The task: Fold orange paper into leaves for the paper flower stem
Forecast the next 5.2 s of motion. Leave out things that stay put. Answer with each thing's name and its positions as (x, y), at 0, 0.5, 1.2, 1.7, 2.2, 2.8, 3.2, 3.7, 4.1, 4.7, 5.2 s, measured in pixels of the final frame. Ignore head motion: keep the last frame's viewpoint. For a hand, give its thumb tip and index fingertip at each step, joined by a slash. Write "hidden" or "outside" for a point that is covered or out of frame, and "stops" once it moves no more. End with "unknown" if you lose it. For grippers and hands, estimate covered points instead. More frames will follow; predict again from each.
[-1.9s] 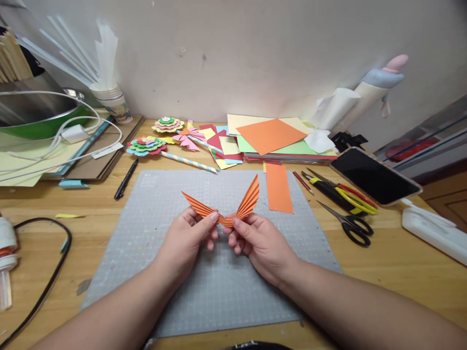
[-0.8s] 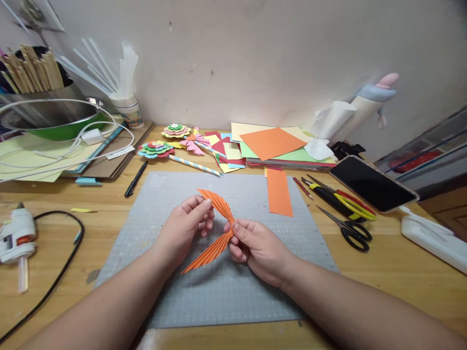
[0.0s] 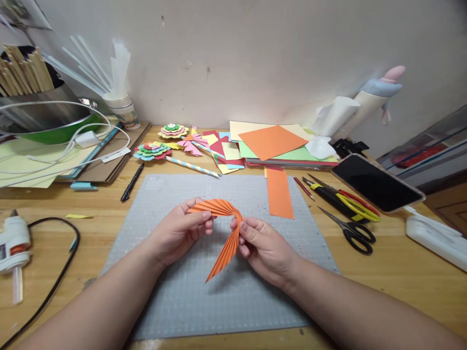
pleated orange paper leaves: (238, 217) (240, 210) (234, 215) (234, 214) (230, 217) (243, 209) (238, 212) (224, 239) (226, 236) (239, 216) (250, 206)
left hand: (213, 214)/(209, 214) (212, 216)/(210, 219) (206, 203)/(201, 212) (207, 201)/(202, 211) (205, 200)/(200, 210) (212, 206)/(209, 221) (207, 205)/(210, 210) (218, 231)/(212, 237) (216, 222)/(216, 229) (211, 210)/(209, 220) (217, 218)/(220, 224)
right hand: (238, 222)/(230, 230) (241, 214)/(234, 221) (236, 220)/(226, 227) (237, 214)/(226, 223) (234, 221)/(221, 230) (246, 208)/(239, 220) (240, 213)/(234, 228) (228, 240)/(228, 260) (231, 239)/(228, 257) (239, 221)/(232, 227) (248, 209)/(242, 207)

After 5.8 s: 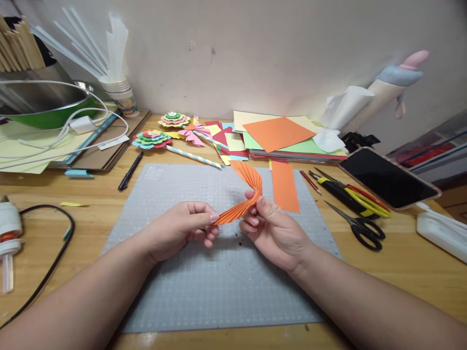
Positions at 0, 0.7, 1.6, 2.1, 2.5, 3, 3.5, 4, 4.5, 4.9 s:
pleated orange paper leaves: (257, 196) (253, 205) (236, 222) (231, 224) (227, 232) (241, 210) (236, 209) (230, 186) (229, 189) (211, 178)
left hand: (221, 215)/(216, 225) (210, 202)/(209, 211) (206, 188)/(202, 201) (205, 191)/(206, 196) (208, 199)/(203, 198) (191, 178)/(193, 174) (230, 200)/(225, 202) (233, 188)/(230, 185) (233, 192)/(231, 194) (214, 176)/(212, 179)
right hand: (257, 197)/(248, 195) (254, 204)/(245, 206) (236, 221)/(227, 223) (231, 222)/(222, 228) (225, 230)/(217, 236) (242, 209)/(236, 208) (245, 203)/(240, 206) (235, 183)/(234, 190) (230, 185)/(230, 196) (235, 188)/(237, 178)

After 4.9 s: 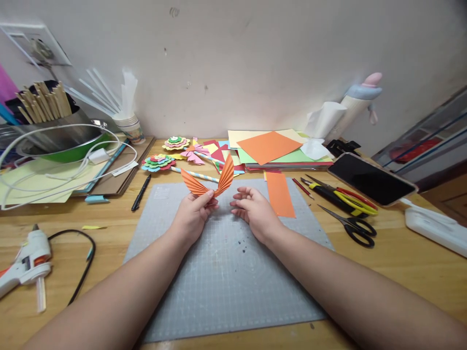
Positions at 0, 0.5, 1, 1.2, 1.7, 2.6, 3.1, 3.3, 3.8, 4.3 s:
pleated orange paper leaves: (214, 193) (206, 194) (205, 193) (202, 193) (208, 187) (216, 188) (216, 189) (216, 188) (216, 189) (212, 190)
paper flower with striped stem: (176, 169) (174, 169) (186, 151) (199, 139) (212, 179) (218, 181) (218, 181) (218, 180) (221, 178) (231, 190)
left hand: (216, 192)/(215, 194) (208, 190)/(207, 191) (206, 189)/(205, 190) (203, 188)/(201, 190) (210, 186)/(211, 185) (219, 190)/(221, 187) (219, 190)/(220, 188) (221, 191)/(219, 187) (215, 186)/(216, 185) (211, 185)/(210, 184)
right hand: (235, 200)/(236, 191) (207, 177)/(211, 176) (222, 171)/(222, 172) (233, 173)/(236, 176) (216, 231)/(225, 225) (219, 228)/(222, 229) (219, 230)/(222, 228) (219, 231)/(221, 229) (218, 227)/(221, 227) (227, 216)/(226, 212)

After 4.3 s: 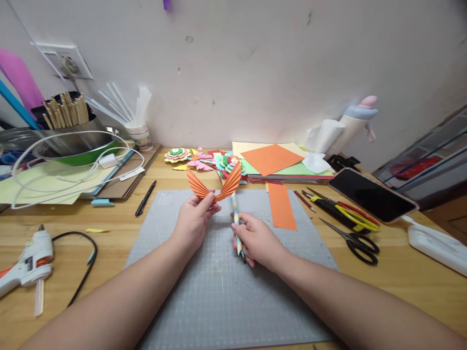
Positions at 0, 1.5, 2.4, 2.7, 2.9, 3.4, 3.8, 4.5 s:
pleated orange paper leaves: (216, 198) (235, 215) (240, 225) (236, 225) (234, 226) (231, 227) (233, 231) (228, 216)
left hand: (216, 193)/(214, 192) (239, 220)/(234, 216) (235, 229)/(245, 223) (239, 220)/(239, 220) (240, 219)/(236, 222) (236, 214)/(230, 216) (239, 222)/(231, 224) (224, 202)/(224, 206)
right hand: (230, 225)/(228, 221) (243, 206)/(242, 217) (239, 215)/(241, 222) (232, 230)/(234, 234) (230, 230)/(230, 232) (233, 226)/(232, 229) (237, 236)/(234, 237) (237, 224)/(232, 216)

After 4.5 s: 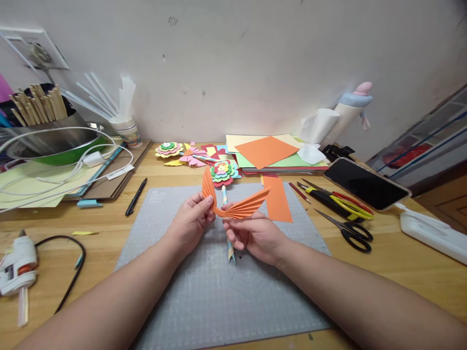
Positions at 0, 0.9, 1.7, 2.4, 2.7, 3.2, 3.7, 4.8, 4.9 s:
pleated orange paper leaves: (220, 213) (229, 212) (228, 210) (229, 211) (229, 213) (228, 213) (228, 213) (230, 218) (230, 219)
left hand: (215, 199)/(216, 202) (228, 215)/(229, 218) (228, 212)/(226, 209) (229, 214)/(231, 211) (230, 215)/(233, 219) (229, 215)/(233, 217) (229, 215)/(232, 216) (231, 217)/(235, 221) (232, 217)/(237, 224)
right hand: (229, 220)/(225, 212) (235, 209)/(230, 210) (235, 205)/(232, 208) (236, 210)/(232, 207) (235, 210)/(231, 212) (236, 211)/(237, 212) (237, 213)/(238, 213) (238, 216)/(240, 219) (236, 216)/(240, 220)

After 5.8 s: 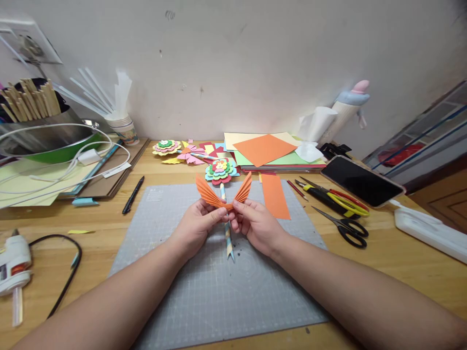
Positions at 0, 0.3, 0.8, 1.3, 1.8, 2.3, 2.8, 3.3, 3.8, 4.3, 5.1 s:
pleated orange paper leaves: (228, 207) (228, 208) (230, 209) (232, 212) (223, 213) (218, 208) (219, 207) (219, 206) (220, 205) (218, 206) (223, 207)
narrow dark red paper strip: (297, 190) (297, 190) (297, 190) (297, 190) (297, 190) (297, 190) (297, 190) (294, 185) (280, 179) (222, 203) (225, 206)
left hand: (229, 209)/(230, 207) (229, 212)/(228, 208) (230, 219)/(230, 210) (233, 218)/(235, 201) (224, 206)/(227, 209) (217, 198)/(220, 202) (221, 202)/(223, 199) (220, 200)/(221, 198) (221, 202)/(227, 197) (219, 203)/(223, 196) (227, 210)/(227, 197)
right hand: (233, 201)/(231, 210) (234, 200)/(231, 211) (229, 205)/(231, 216) (234, 208)/(229, 214) (227, 213)/(225, 223) (232, 208)/(232, 212) (229, 212)/(229, 218) (294, 192)/(298, 193) (283, 189)/(285, 191) (223, 207)/(224, 216) (227, 209)/(225, 218)

